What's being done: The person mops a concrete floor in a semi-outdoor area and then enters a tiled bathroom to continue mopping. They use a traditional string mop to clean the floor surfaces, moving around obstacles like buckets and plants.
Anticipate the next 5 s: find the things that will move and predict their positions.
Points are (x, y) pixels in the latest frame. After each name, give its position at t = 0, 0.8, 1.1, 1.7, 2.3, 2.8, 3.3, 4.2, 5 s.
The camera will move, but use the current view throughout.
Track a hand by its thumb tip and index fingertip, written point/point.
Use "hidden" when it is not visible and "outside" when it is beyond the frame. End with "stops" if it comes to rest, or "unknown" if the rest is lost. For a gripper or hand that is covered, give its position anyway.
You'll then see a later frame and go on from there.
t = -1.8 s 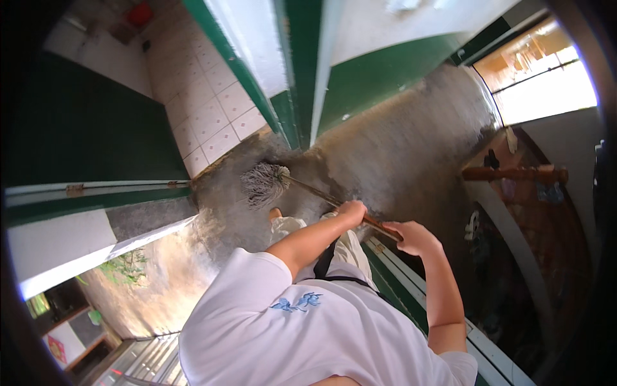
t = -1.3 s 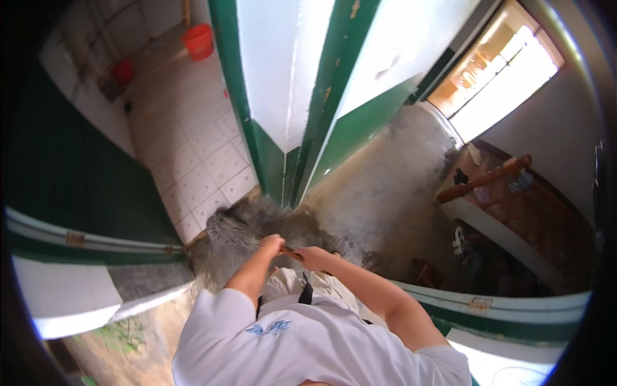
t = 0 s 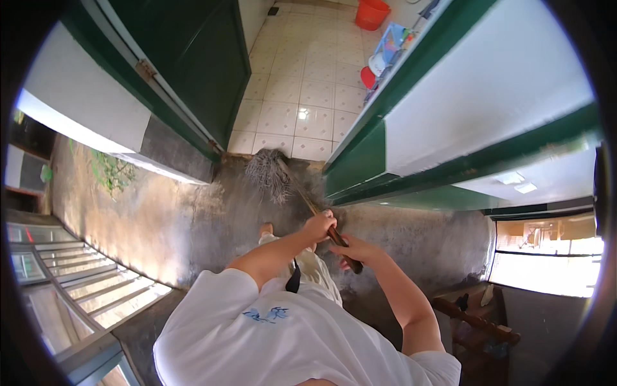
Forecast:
string mop with wooden handle: (300, 190) (280, 154) (280, 91) (286, 41) (305, 6) outside outside outside outside
left hand: (331, 233)/(335, 226) (295, 187)/(292, 187) (285, 115)/(285, 119) (291, 55)/(289, 58) (309, 18)/(307, 18) outside outside outside outside
right hand: (332, 244)/(336, 248) (286, 223)/(289, 223) (268, 123)/(270, 126) (275, 57)/(277, 58) (297, 13)/(298, 13) outside outside outside outside

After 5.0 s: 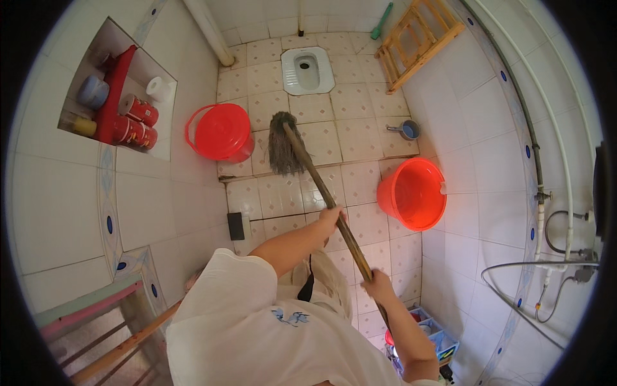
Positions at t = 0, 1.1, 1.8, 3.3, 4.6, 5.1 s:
string mop with wooden handle: (319, 183) (278, 52) (281, 24) (258, 4) (354, 42) (361, 65)
left hand: (342, 206)/(340, 209) (299, 69)/(298, 73) (301, 35)/(301, 39) (270, 27)/(272, 23) (344, 71)/(344, 74) (340, 97)/(341, 100)
right hand: (362, 282)/(369, 278) (292, 75)/(298, 75) (309, 33)/(315, 33) outside (342, 52)/(353, 53) (329, 70)/(346, 71)

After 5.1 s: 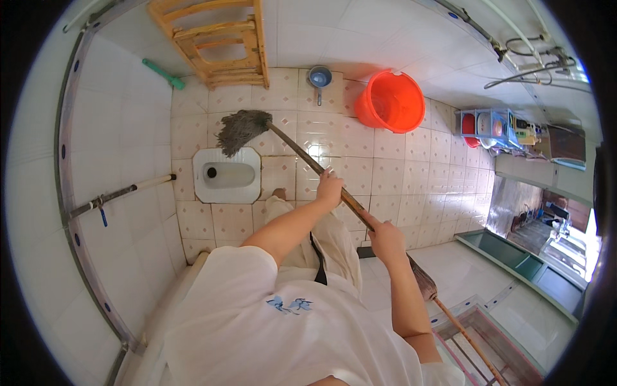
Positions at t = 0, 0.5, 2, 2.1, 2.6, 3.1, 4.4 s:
string mop with wooden handle: (308, 159) (387, 176) (356, 163) (375, 166) (401, 191) (333, 233) (413, 200)
left hand: (338, 188)/(340, 187) (403, 222)/(403, 217) (376, 174)/(375, 174) (398, 180)/(396, 179) (427, 191)/(426, 189) (360, 214)/(356, 212) (436, 201)/(434, 197)
right hand: (373, 233)/(368, 212) (433, 264)/(436, 242) (424, 204)/(413, 189) (443, 209)/(434, 195) (475, 210)/(465, 198) (409, 222)/(392, 219) (476, 220)/(468, 210)

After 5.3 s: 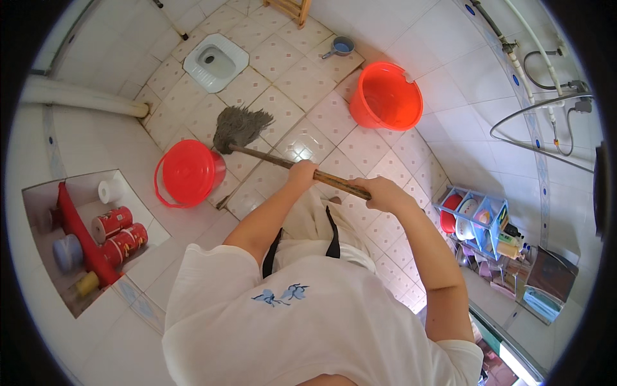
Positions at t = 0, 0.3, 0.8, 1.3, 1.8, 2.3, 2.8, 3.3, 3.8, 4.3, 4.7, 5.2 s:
string mop with wooden handle: (280, 161) (293, 171) (381, 176) (353, 202) (339, 222) (418, 205) (455, 220) (456, 229) (416, 216) (388, 225) (438, 248) (449, 290)
left hand: (317, 181)/(315, 173) (328, 188)/(327, 180) (393, 198)/(395, 193) (366, 217)/(366, 210) (350, 230)/(349, 225) (412, 220)/(414, 216) (443, 242)/(442, 243) (440, 255)/(440, 255) (403, 239)/(406, 234) (376, 238)/(377, 233) (418, 261)/(421, 258) (425, 308)/(426, 309)
right hand: (370, 203)/(352, 183) (385, 213)/(369, 194) (447, 234)/(437, 218) (418, 230)/(406, 223) (402, 232)/(388, 228) (453, 249)/(449, 240) (460, 281)/(464, 268) (460, 295)/(466, 279) (439, 279)/(440, 260) (423, 265)/(419, 259) (448, 298)/(448, 285) (438, 344)/(444, 333)

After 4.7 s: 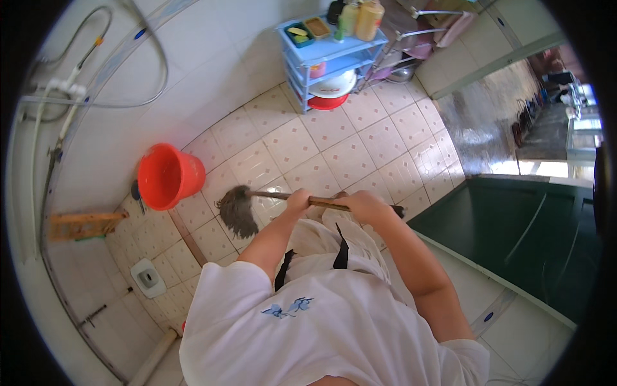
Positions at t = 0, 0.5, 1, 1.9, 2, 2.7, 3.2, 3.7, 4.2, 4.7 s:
string mop with wooden handle: (281, 196) (384, 165) (356, 180) (228, 266) (235, 267) (329, 184) (348, 182) (285, 247) (305, 249) (376, 171)
left hand: (314, 206)/(312, 200) (402, 203)/(405, 201) (379, 207)/(382, 202) (259, 257)/(254, 254) (265, 257)/(261, 253) (368, 193)/(367, 189) (396, 186)/(394, 184) (319, 239)/(315, 234) (334, 240)/(329, 238) (404, 173)/(402, 172)
right hand: (358, 210)/(335, 202) (448, 238)/(443, 215) (431, 235)/(418, 215) (265, 255)/(253, 257) (271, 252)/(263, 255) (427, 198)/(406, 187) (455, 199)/(431, 186) (348, 235)/(329, 238) (365, 224)/(348, 230) (462, 169)/(444, 164)

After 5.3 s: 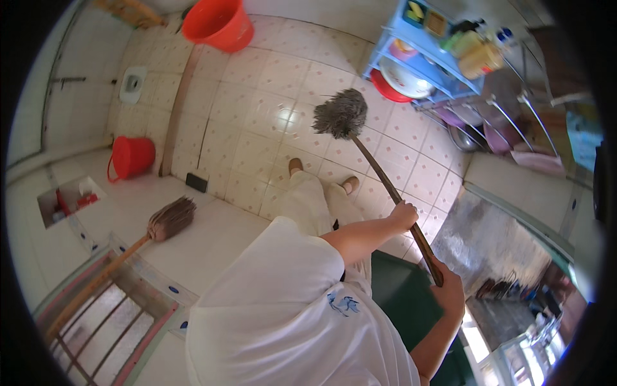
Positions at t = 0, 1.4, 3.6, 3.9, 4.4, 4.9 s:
string mop with wooden handle: (378, 171) (267, 166) (400, 191) (374, 197) (307, 226) (381, 232)
left hand: (407, 222)/(408, 221) (310, 172)/(312, 170) (445, 195)/(445, 195) (415, 192)/(415, 192) (331, 222)/(332, 220) (403, 223)/(403, 221)
right hand: (435, 286)/(437, 255) (361, 198)/(333, 185) (503, 223)/(484, 211) (477, 210)/(455, 204) (382, 232)/(359, 230) (460, 232)/(443, 234)

